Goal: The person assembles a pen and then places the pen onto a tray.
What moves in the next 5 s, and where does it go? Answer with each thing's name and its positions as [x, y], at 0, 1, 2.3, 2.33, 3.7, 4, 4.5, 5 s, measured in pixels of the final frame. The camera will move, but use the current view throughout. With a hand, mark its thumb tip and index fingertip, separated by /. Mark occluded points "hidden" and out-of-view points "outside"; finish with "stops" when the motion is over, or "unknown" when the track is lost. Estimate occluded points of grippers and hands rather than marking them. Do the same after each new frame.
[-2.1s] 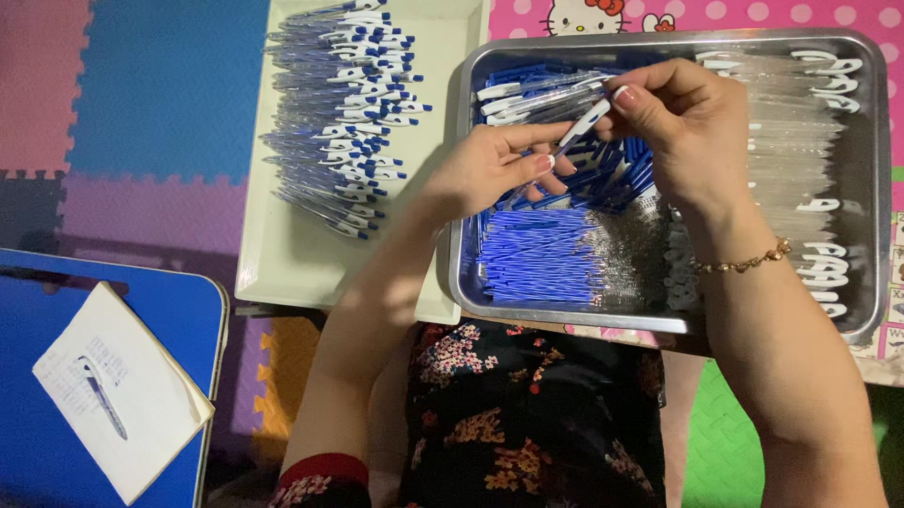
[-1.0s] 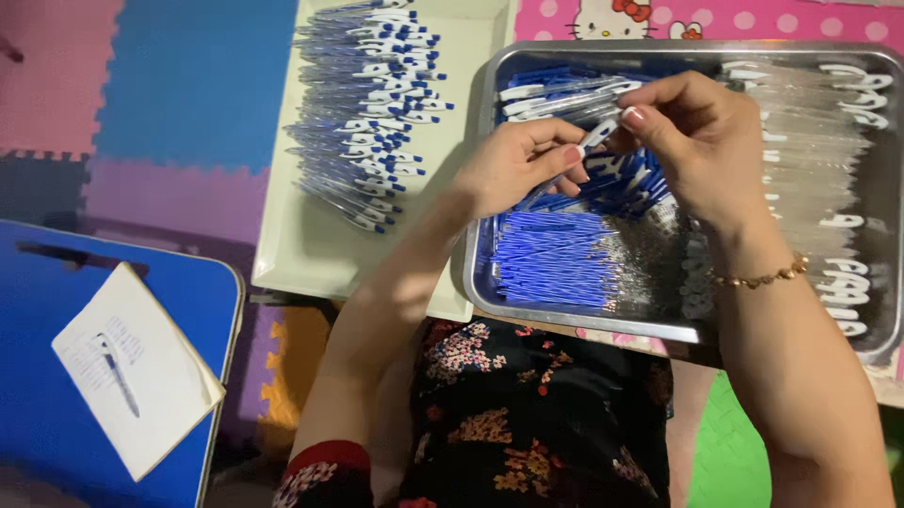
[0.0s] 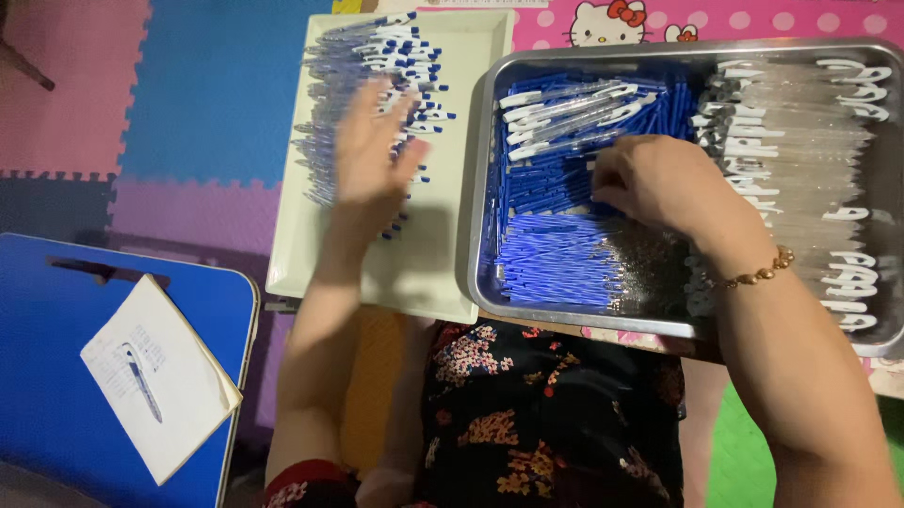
clear pen with white clip: hidden [576, 126] [567, 158] [567, 161] [554, 192] [551, 192] [572, 156] [569, 147]
blue pen plunger: hidden hidden hidden hidden hidden hidden [635, 121] [652, 96]
left hand: [421, 144]/[414, 95] [541, 147]/[536, 130] [546, 129]/[560, 117] [546, 128]/[560, 113] [577, 164]/[582, 155] [576, 164]/[578, 160] [566, 167]/[589, 134] [565, 162]/[584, 129]
right hand: [598, 193]/[603, 186] [620, 168]/[617, 152] [626, 231]/[631, 217] [628, 231]/[629, 219] [588, 146]/[588, 134] [583, 154]/[582, 136] [652, 130]/[628, 99] [642, 105]/[644, 73]

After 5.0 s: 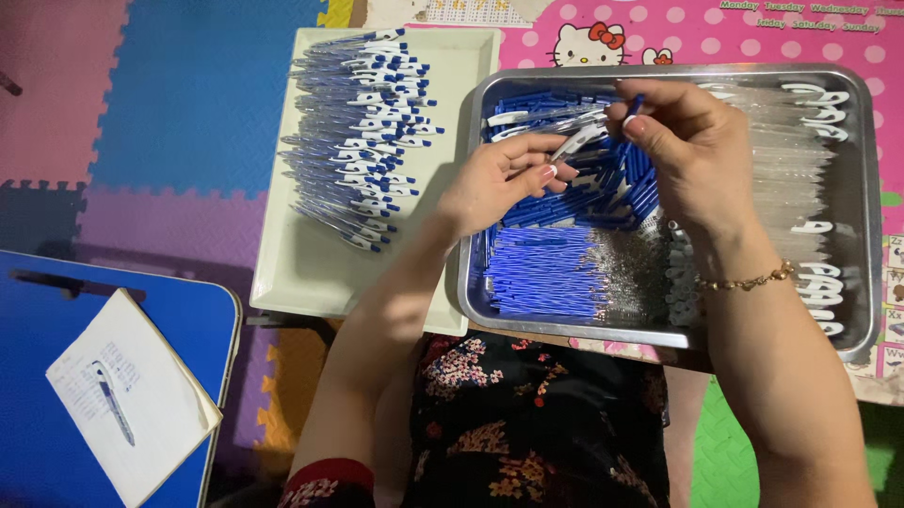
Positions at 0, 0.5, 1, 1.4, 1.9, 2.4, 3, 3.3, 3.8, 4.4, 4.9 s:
clear pen with white clip: [555, 158] [542, 134] [542, 137] [543, 138] [551, 158] [552, 162] [550, 158] [552, 160] [558, 164] [559, 159] [583, 146]
thin blue ink refill: hidden hidden hidden hidden [723, 69] [663, 92] hidden hidden hidden hidden hidden
blue pen plunger: [633, 110] hidden hidden hidden hidden hidden [657, 97] [633, 117] [629, 117] hidden hidden
left hand: [551, 172]/[569, 141] [537, 153]/[549, 119] [536, 152]/[550, 120] [537, 154]/[552, 122] [549, 171]/[566, 143] [551, 173]/[568, 143] [549, 171]/[566, 141] [551, 173]/[568, 143] stops
right hand: [624, 119]/[625, 88] [565, 222]/[565, 219] [556, 259]/[554, 248] [546, 259]/[549, 247] [681, 87]/[709, 92] [625, 109]/[651, 111] [648, 112]/[659, 65] [658, 99]/[669, 79] [650, 96]/[672, 84] [602, 123]/[615, 114] [640, 102]/[648, 99]

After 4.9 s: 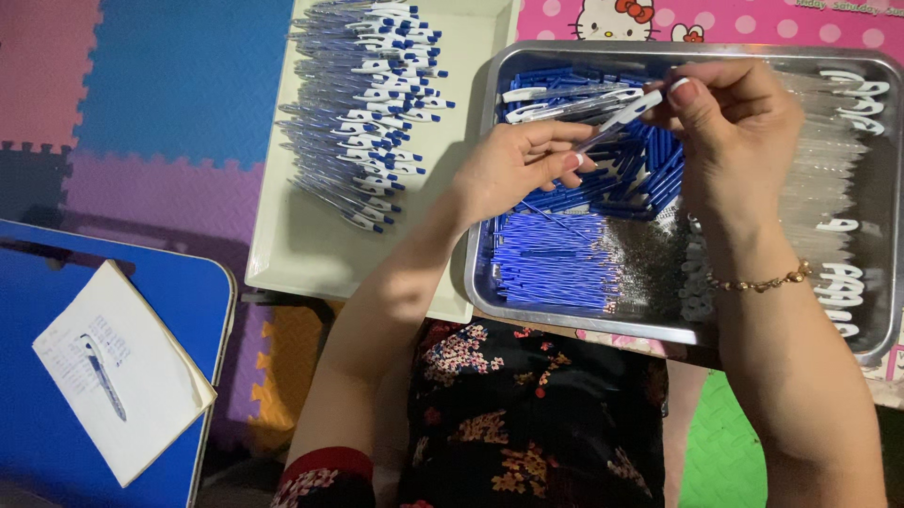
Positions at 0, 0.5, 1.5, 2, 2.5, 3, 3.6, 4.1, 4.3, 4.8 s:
clear pen with white clip: [607, 128] [605, 140] [597, 135] [600, 137] stops
left hand: [574, 161]/[591, 129] [572, 166]/[590, 137] [576, 162]/[591, 141] [574, 165]/[588, 142] stops
right hand: [676, 82]/[683, 80] [666, 97]/[679, 101] [653, 92]/[656, 103] [661, 90]/[670, 93] [654, 107]/[659, 104] [659, 102]/[659, 101] [667, 93]/[673, 100] [666, 101]/[674, 107] [663, 101]/[667, 99] [665, 97]/[668, 94]

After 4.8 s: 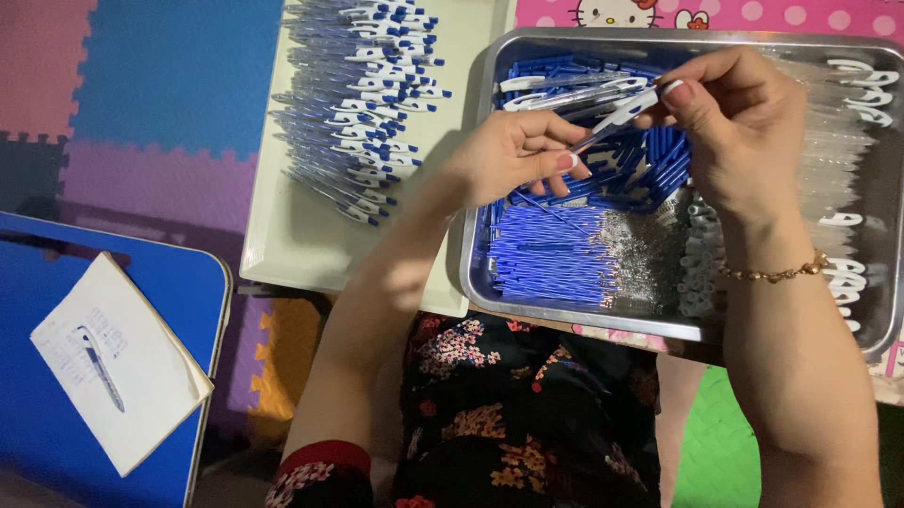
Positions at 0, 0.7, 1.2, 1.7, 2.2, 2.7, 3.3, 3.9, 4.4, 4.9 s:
clear pen with white clip: [602, 131] [349, 63] hidden hidden hidden hidden hidden hidden hidden hidden
clear pen with white clip: hidden hidden hidden hidden [592, 89] [570, 88] [594, 129] [591, 132] stops
thin blue ink refill: hidden hidden hidden hidden [674, 55] [660, 110] [645, 166] [743, 81] [758, 78] [755, 79]
left hand: [571, 160]/[588, 139] [351, 71]/[355, 55] [354, 99]/[337, 57] [543, 205]/[543, 201] [574, 129]/[563, 106] [565, 121]/[572, 62] [575, 152]/[595, 122] [578, 154]/[594, 128] stops
right hand: [668, 85]/[671, 81] [622, 120]/[627, 120] [544, 218]/[561, 200] [626, 155]/[618, 144] [670, 87]/[685, 90] [625, 223]/[647, 214] [651, 209]/[644, 199] [662, 87]/[686, 84] [817, 57]/[720, 37] [798, 56]/[713, 44]

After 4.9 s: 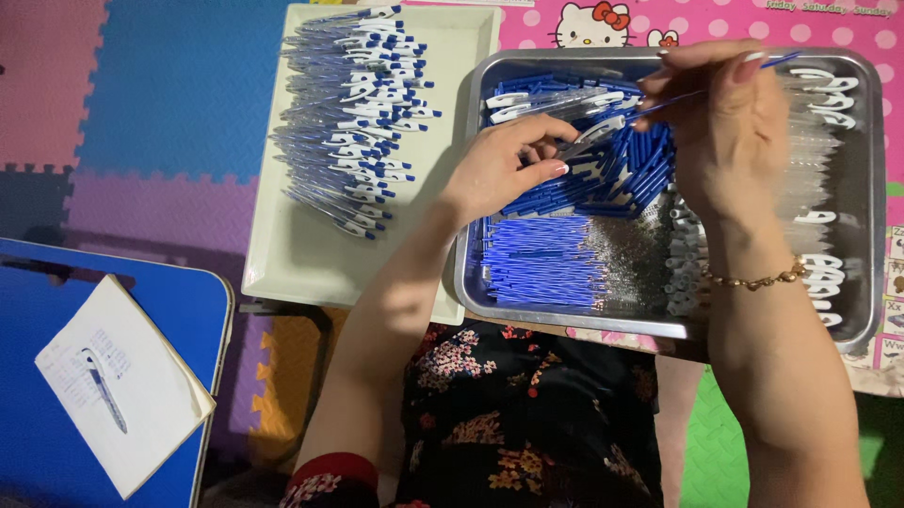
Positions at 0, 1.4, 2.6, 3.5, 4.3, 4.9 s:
clear pen with white clip: [573, 148] [562, 120] [565, 133] [577, 138] stops
left hand: [562, 167]/[576, 141] [556, 147]/[558, 117] [556, 155]/[565, 125] [560, 157]/[576, 130] stops
right hand: [744, 67]/[674, 59] [542, 272]/[540, 253] [662, 92]/[652, 91] [662, 79]/[673, 81] [623, 104]/[633, 106] [634, 92]/[644, 99]

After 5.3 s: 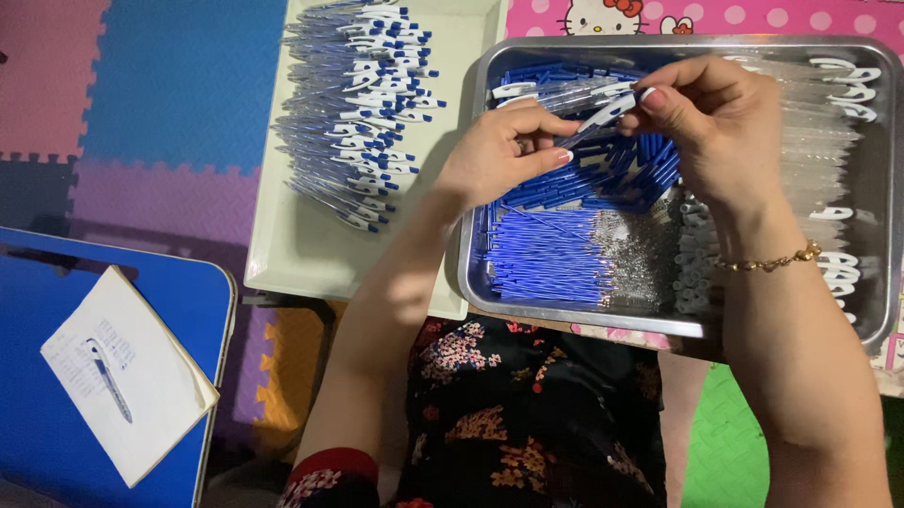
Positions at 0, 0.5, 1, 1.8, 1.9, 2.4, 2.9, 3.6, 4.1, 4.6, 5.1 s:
clear pen with white clip: [585, 130] [584, 135] [586, 129] [330, 82] hidden hidden hidden hidden hidden hidden hidden
clear pen with white clip: hidden hidden hidden hidden hidden hidden hidden [573, 106] [597, 103] [551, 66] [581, 115]
thin blue ink refill: hidden hidden hidden hidden hidden hidden hidden [702, 43] [734, 37] [608, 185] [610, 193]
left hand: [565, 156]/[580, 129] [568, 158]/[583, 131] [568, 152]/[585, 126] [317, 88]/[330, 68] [324, 102]/[333, 71] [549, 229]/[551, 224] [576, 182]/[563, 169] [551, 128]/[546, 103] [553, 114]/[556, 108] [533, 111]/[543, 93] [561, 148]/[560, 142]
right hand: [642, 92]/[642, 87] [639, 93]/[651, 105] [646, 83]/[657, 94] [652, 82]/[662, 89] [625, 118]/[634, 119] [610, 220]/[616, 216] [580, 185]/[588, 186] [706, 89]/[696, 57] [699, 60]/[706, 58] [615, 223]/[641, 216] [615, 232]/[646, 226]

